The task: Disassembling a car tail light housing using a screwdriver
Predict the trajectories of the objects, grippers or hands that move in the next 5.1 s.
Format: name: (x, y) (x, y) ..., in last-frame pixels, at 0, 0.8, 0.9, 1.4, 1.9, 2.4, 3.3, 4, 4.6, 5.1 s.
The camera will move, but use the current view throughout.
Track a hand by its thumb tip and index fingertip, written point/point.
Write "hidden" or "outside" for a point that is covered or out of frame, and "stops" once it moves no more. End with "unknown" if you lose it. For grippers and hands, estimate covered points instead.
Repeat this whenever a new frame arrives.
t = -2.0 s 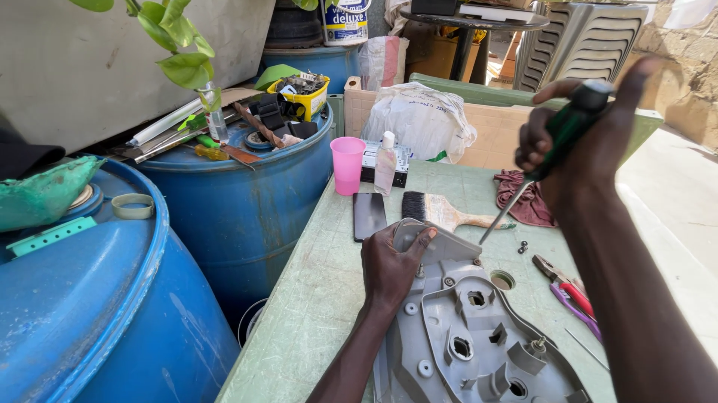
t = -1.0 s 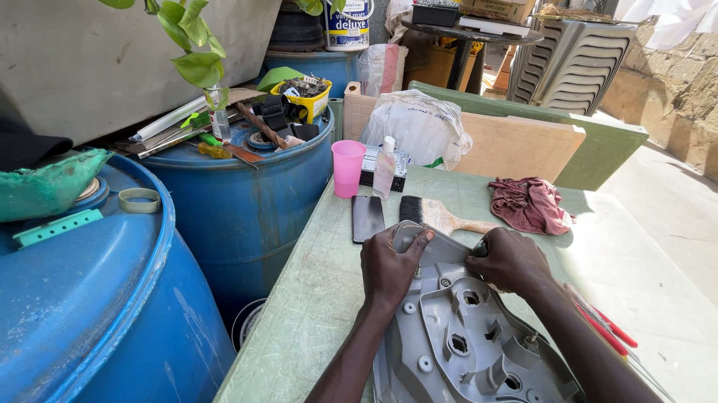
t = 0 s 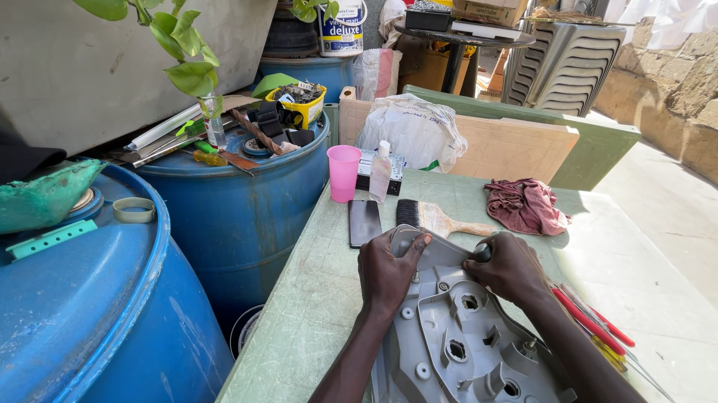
green and black handled screwdriver: (481, 253) (498, 237) (524, 217) (530, 226) (480, 230) (524, 214) (492, 200) (478, 200) (476, 200) (486, 201)
left hand: (429, 236)/(423, 242) (428, 237)/(422, 243) (427, 236)/(421, 243) (428, 231)/(421, 238) (427, 232)/(424, 239) (431, 253)/(428, 252) (431, 253)/(429, 251) (433, 254)/(427, 257) (427, 251)/(426, 235) (437, 246)/(435, 214)
right hand: (470, 263)/(473, 266) (484, 253)/(489, 258) (507, 232)/(513, 235) (511, 236)/(524, 242) (464, 244)/(471, 247) (486, 152)/(490, 168) (507, 111)/(504, 150) (485, 109)/(475, 144) (509, 117)/(481, 131) (514, 120)/(487, 140)

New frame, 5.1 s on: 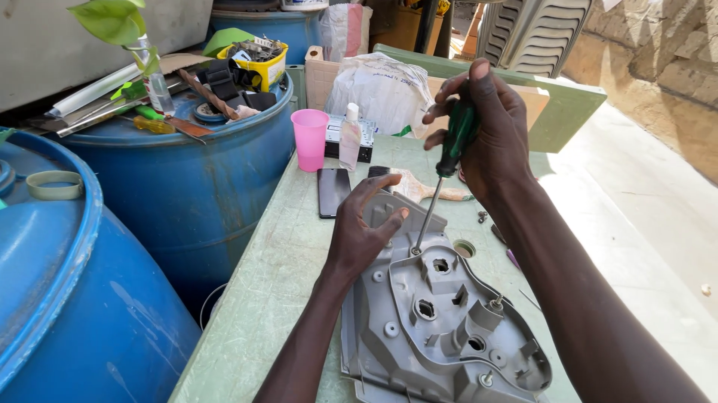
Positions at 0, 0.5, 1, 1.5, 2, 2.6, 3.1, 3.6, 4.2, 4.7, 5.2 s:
gray car tail light housing: (432, 297) (434, 301) (431, 298) (428, 299) (429, 299) (431, 286) (423, 276) (418, 271) (421, 264) (416, 268) (427, 283)
green and black handled screwdriver: (450, 160) (441, 156) (415, 157) (522, 249) (485, 384) (483, 364) (492, 325) (556, 258) (514, 279) hidden hidden
left hand: (403, 211)/(401, 177) (427, 216)/(433, 216) (434, 214)/(417, 217) (367, 193)/(395, 196) (368, 193)/(369, 218) (358, 198)/(363, 189) (349, 195)/(353, 180) (334, 187)/(331, 160) (338, 182)/(341, 159) (342, 179)/(345, 152) (336, 177)/(384, 180)
right hand: (479, 66)/(452, 93) (486, 59)/(423, 62) (403, 128)/(411, 105) (512, 272)/(495, 227) (456, 390)/(467, 340) (459, 367)/(465, 325) (468, 319)/(467, 306) (516, 245)/(539, 243) (508, 258)/(507, 240) (416, 256)/(415, 236) (433, 249)/(422, 252)

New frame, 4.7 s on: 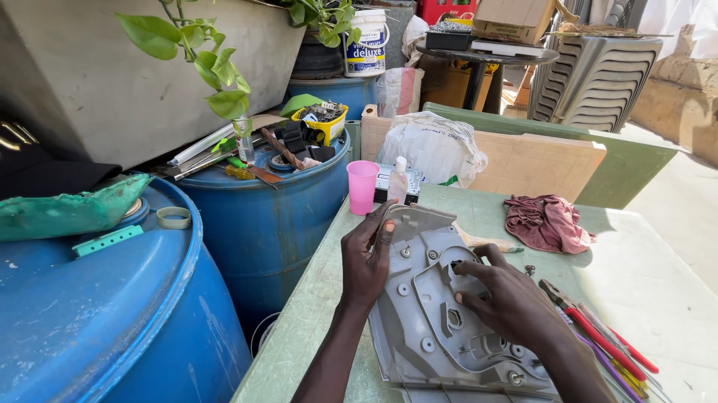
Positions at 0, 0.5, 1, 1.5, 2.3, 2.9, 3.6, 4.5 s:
gray car tail light housing: (454, 308) (465, 324) (466, 323) (466, 321) (465, 318) (469, 309) (439, 290) (446, 291)
left hand: (391, 222)/(394, 199) (385, 220)/(427, 225) (393, 227)/(409, 237) (396, 255)/(414, 235) (401, 248)/(403, 259) (386, 222)/(398, 221) (344, 220)/(345, 210) (350, 216)/(352, 205)
right hand: (457, 298)/(456, 279) (474, 293)/(463, 295) (480, 295)/(466, 299) (483, 295)/(469, 299) (472, 303)/(469, 285) (518, 336)/(537, 307) (542, 343)/(555, 296) (560, 387)/(549, 353)

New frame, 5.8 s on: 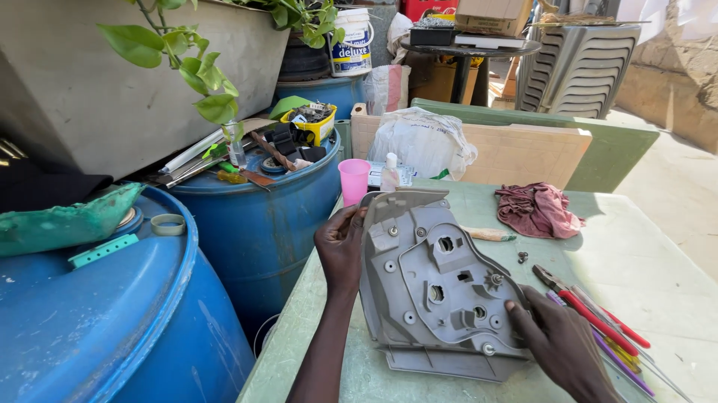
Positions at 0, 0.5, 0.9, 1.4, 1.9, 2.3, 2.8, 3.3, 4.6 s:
gray car tail light housing: (447, 285) (453, 303) (458, 291) (476, 283) (475, 287) (471, 281) (439, 272) (434, 278) (412, 283)
left hand: (364, 211)/(365, 203) (369, 218)/(370, 211) (389, 216)/(390, 206) (445, 286)/(410, 222) (442, 276)/(419, 257) (423, 265)/(425, 254) (374, 251)/(380, 238) (380, 262)/(378, 238) (339, 301)/(337, 275)
right hand: (508, 305)/(522, 321) (507, 300)/(510, 310) (514, 294)/(520, 310) (530, 300)/(526, 311) (533, 299)/(522, 310) (521, 302)/(537, 329) (486, 306)/(480, 329) (473, 313)/(474, 342) (480, 301)/(466, 286)

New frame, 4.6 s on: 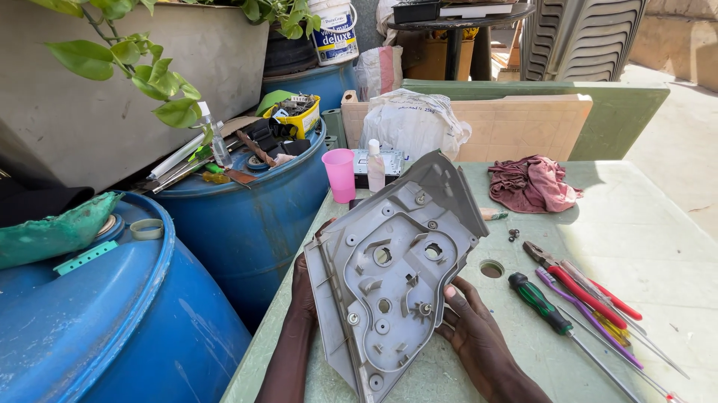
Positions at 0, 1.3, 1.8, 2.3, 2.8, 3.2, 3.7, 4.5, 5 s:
gray car tail light housing: (390, 274) (394, 275) (401, 285) (401, 287) (401, 285) (399, 284) (415, 304) (426, 318) (431, 323)
left hand: (324, 296)/(322, 270) (343, 251)/(347, 218) (337, 247)/(348, 221) (333, 245)/(348, 226) (335, 247)/(347, 225) (330, 247)/(345, 225) (346, 254)/(362, 237) (351, 258)/(369, 255) (354, 263)/(373, 256)
right hand: (448, 290)/(440, 275) (486, 261)/(484, 256) (454, 244)/(467, 257) (465, 247)/(455, 256) (477, 252)/(451, 249) (472, 226)/(493, 199) (477, 242)/(468, 243) (497, 271)/(489, 270) (506, 269)/(500, 274)

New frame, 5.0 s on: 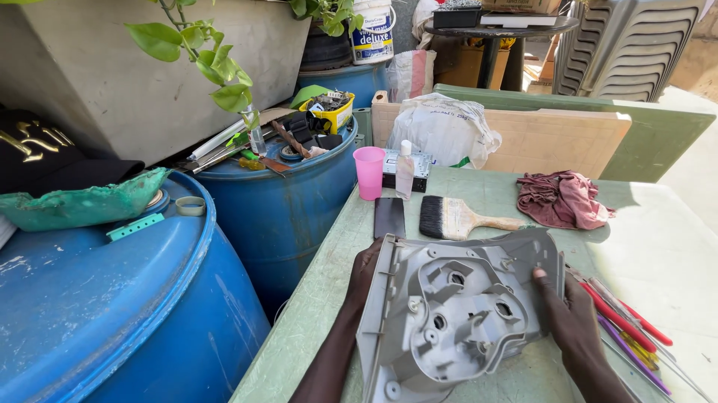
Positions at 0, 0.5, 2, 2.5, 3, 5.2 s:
gray car tail light housing: (458, 313) (450, 308) (509, 259) (509, 262) (506, 254) (536, 247)
left hand: (387, 248)/(404, 243) (380, 243)/(385, 256) (412, 223)/(405, 232) (418, 228)/(403, 239) (409, 222)/(372, 208) (649, 290)/(569, 231)
right hand: (538, 267)/(530, 273) (412, 369)/(425, 344) unknown

